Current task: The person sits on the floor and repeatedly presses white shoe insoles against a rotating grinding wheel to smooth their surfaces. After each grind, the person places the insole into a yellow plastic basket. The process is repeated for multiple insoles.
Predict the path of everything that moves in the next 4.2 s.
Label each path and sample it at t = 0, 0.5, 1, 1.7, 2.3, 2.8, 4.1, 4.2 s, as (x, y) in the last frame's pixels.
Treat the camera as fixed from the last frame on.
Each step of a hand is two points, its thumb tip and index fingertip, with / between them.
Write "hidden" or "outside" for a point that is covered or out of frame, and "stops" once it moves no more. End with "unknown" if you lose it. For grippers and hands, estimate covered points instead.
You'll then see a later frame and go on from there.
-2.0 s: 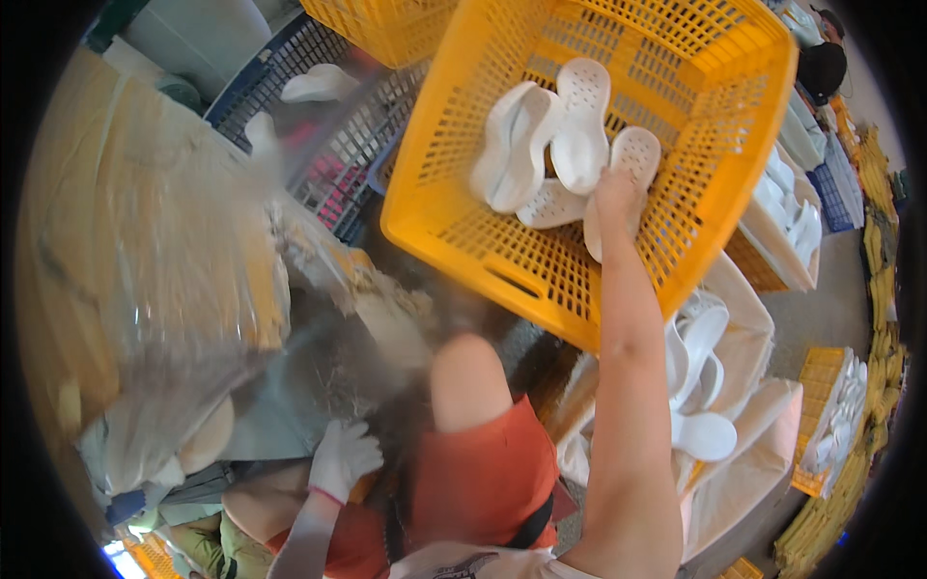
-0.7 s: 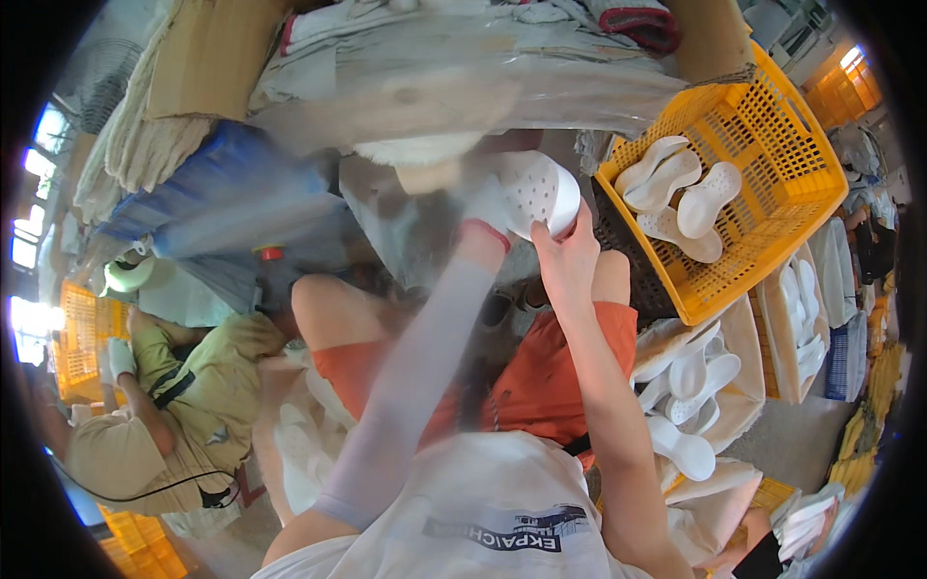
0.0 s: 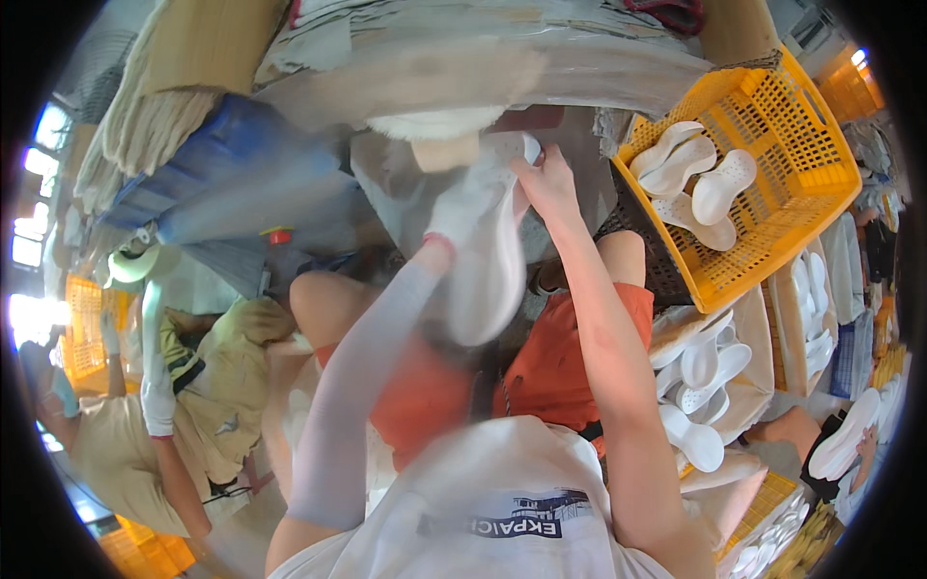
white perforated shoe insole: (492, 246) (552, 185) (503, 184) (513, 226) (520, 230) (546, 232) (484, 191) (489, 191)
left hand: (500, 189)/(492, 182) (524, 166)/(524, 156) (487, 196)/(464, 168) (504, 202)/(500, 188) (523, 226)/(529, 213) (539, 209)/(534, 195) (438, 165)/(467, 175) (440, 163)/(475, 171)
right hand: (521, 167)/(543, 155) (560, 231)/(591, 192) (538, 172)/(534, 162) (520, 217)/(531, 177) (534, 289)/(560, 234) (579, 289)/(613, 234) (452, 249)/(475, 230) (445, 239)/(472, 224)

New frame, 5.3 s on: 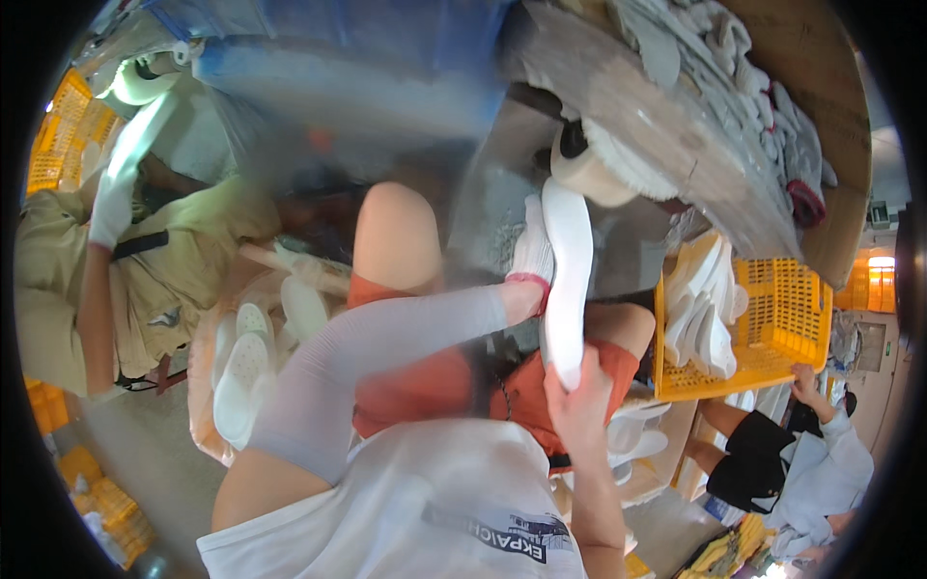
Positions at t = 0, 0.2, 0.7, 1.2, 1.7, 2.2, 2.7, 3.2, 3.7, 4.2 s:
white perforated shoe insole: (566, 278) (555, 283) (564, 203) (563, 305) (554, 275) (641, 439) stops
white shoe insole: hidden hidden (717, 345) (717, 345) (717, 345) (717, 345) (663, 340) (594, 317) (630, 313) (614, 301)
left hand: (533, 207)/(564, 224) (521, 208)/(560, 222) (528, 191)/(562, 211) (536, 191)/(551, 192) (568, 188)/(572, 193) (567, 251)/(563, 273) (687, 284)/(692, 305) (601, 231)/(623, 258) (601, 247)/(635, 263) (601, 227)/(615, 251)
right hand: (556, 354)/(568, 337) (543, 385)/(559, 363) (565, 218)/(577, 215) (568, 326)/(581, 273) (572, 338)/(594, 301) (685, 375)/(709, 371) (669, 368)/(696, 346) (611, 319)/(618, 286) (582, 376)/(600, 344) (634, 279)/(625, 263)

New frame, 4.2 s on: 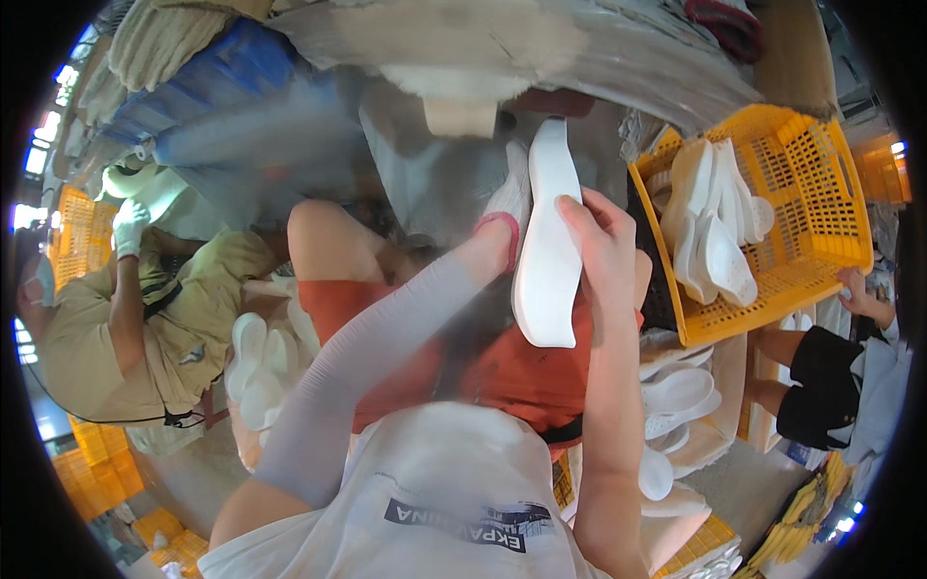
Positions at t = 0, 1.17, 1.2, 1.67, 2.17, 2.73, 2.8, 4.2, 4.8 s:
white shoe insole: (549, 236) (858, 355) (863, 350) (893, 307) (893, 307) (893, 307) (893, 307) hidden hidden
white shoe insole: (727, 263) (727, 263) (727, 263) (740, 257) (695, 282) (517, 261) (505, 254) (745, 261) hidden
left hand: (529, 165)/(559, 185) (567, 234)/(570, 252) (570, 237)/(571, 255) (565, 222)/(571, 246) (633, 227)/(636, 251) (506, 188)/(537, 193) (486, 182)/(511, 181) (533, 208)/(543, 212) (513, 221)/(521, 239)
right hand: (565, 204)/(557, 192) (843, 369)/(853, 365) (851, 369)/(860, 365) (735, 288)/(737, 273) (694, 312)/(698, 295) (528, 262)/(529, 238) (495, 230)/(494, 212) (705, 328)/(723, 314) (717, 265)/(725, 265)

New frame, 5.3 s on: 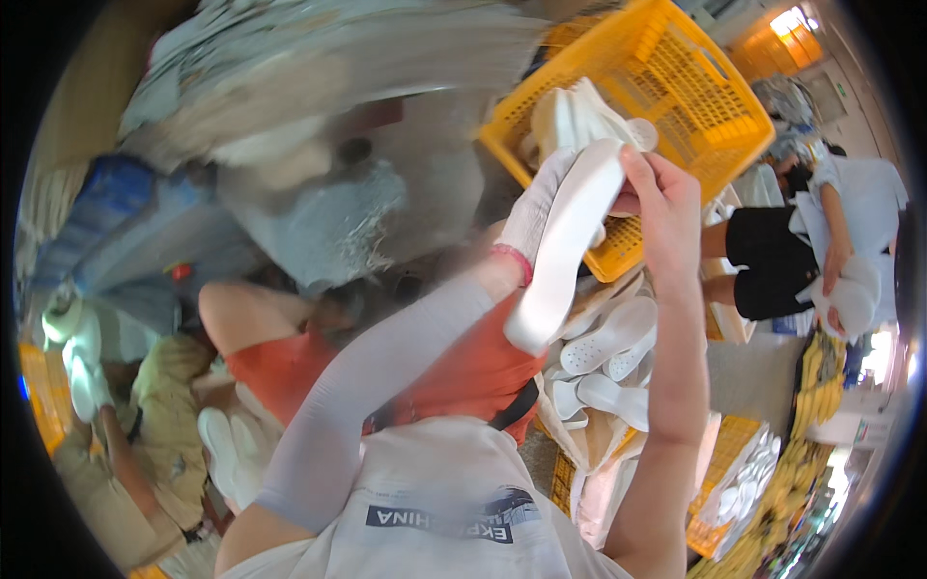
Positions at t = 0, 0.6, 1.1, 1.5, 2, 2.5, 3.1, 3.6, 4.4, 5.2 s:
white shoe insole: (568, 243) (381, 269) (366, 266) (399, 261) (797, 182) hidden hidden hidden hidden hidden
white shoe insole: (583, 221) (583, 221) (583, 221) (583, 221) (583, 221) (622, 207) (448, 268) (365, 260) (578, 189) hidden
white shoe insole: (580, 148) (580, 148) (580, 148) (580, 148) (580, 148) (580, 148) (580, 148) (580, 148) hidden (577, 127)
left hand: (574, 159)/(596, 160) (337, 212)/(363, 208) (335, 198)/(360, 197) (356, 212)/(381, 209) (390, 224)/(406, 239) (437, 211)/(454, 223) (402, 209)/(444, 216) (324, 209)/(358, 205) (426, 232)/(431, 221) (387, 239)/(401, 251)
right hand: (632, 156)/(609, 166) (362, 268)/(361, 252) (341, 232)/(339, 224) (419, 291)/(416, 275) (796, 204)/(811, 199) (635, 204)/(635, 207) (432, 248)/(425, 226) (327, 211)/(324, 217) (565, 252)/(585, 232) (571, 148)/(591, 139)

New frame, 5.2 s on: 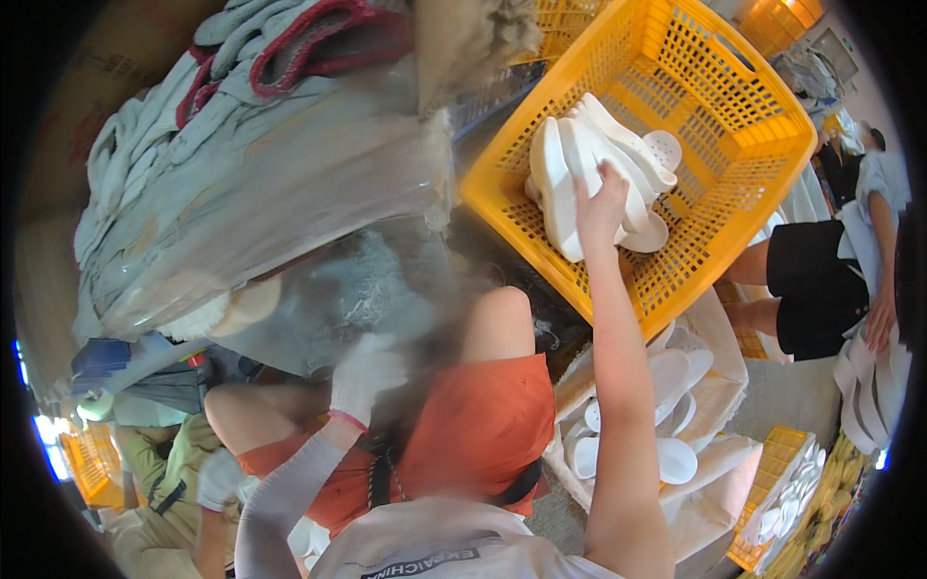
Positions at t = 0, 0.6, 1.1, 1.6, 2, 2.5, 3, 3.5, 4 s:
white shoe insole: (582, 164) (468, 389) (343, 354) (325, 365) (342, 380) (790, 247) (854, 336) (546, 445) (389, 419)
left hand: (371, 337)/(392, 342) (396, 311)/(451, 315) (320, 304)/(342, 297) (314, 311)/(342, 304) (294, 321)/(322, 306) (371, 336)/(392, 329) (398, 331)/(417, 326) (517, 439)/(526, 400) (317, 315)/(351, 299)
right hand: (578, 192)/(601, 176) (484, 411)/(492, 386) (312, 348)/(313, 336) (277, 359)/(279, 332) (315, 384)/(315, 364) (771, 336)/(794, 319) (804, 404)/(815, 399) (541, 481)/(557, 472) (371, 425)/(383, 386)

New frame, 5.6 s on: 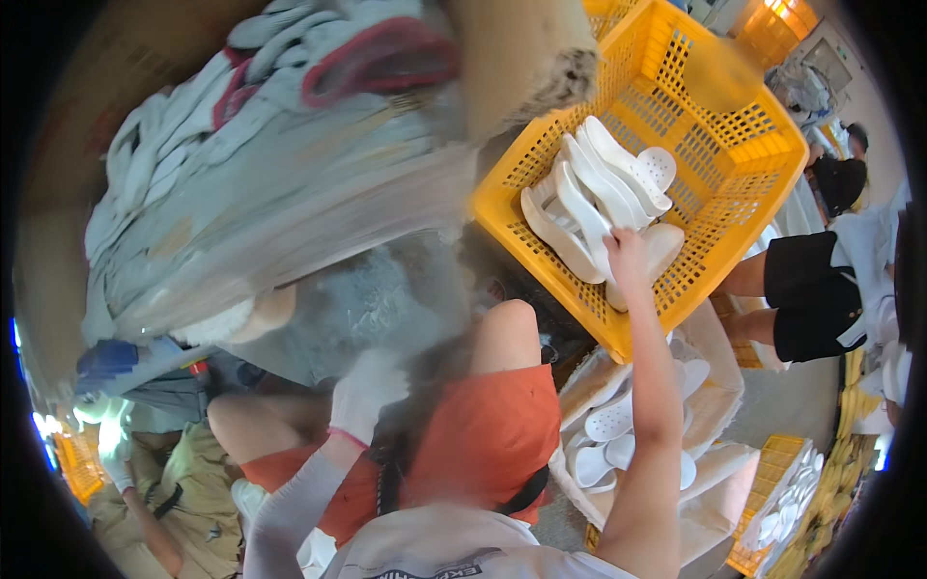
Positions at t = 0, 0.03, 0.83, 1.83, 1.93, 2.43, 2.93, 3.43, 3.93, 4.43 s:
white shoe insole: (585, 217) (591, 234) (364, 382) (353, 395) (363, 400) (404, 361) (380, 355) (336, 379) (344, 386) (775, 265)
left hand: (374, 356)/(396, 360) (382, 350)/(405, 354) (320, 324)/(343, 316) (330, 354)/(342, 332) (366, 375)/(358, 349) (392, 319)/(419, 310) (375, 306)/(400, 298) (335, 327)/(359, 317) (333, 341)/(357, 332) (492, 391)/(510, 369)
right hand: (605, 237)/(608, 235) (610, 251)/(613, 249) (320, 367)/(315, 349) (326, 396)/(325, 376) (360, 425)/(357, 396) (383, 376)/(388, 354) (355, 364)/(357, 343) (293, 383)/(304, 367) (302, 386)/(305, 360) (723, 367)/(745, 345)

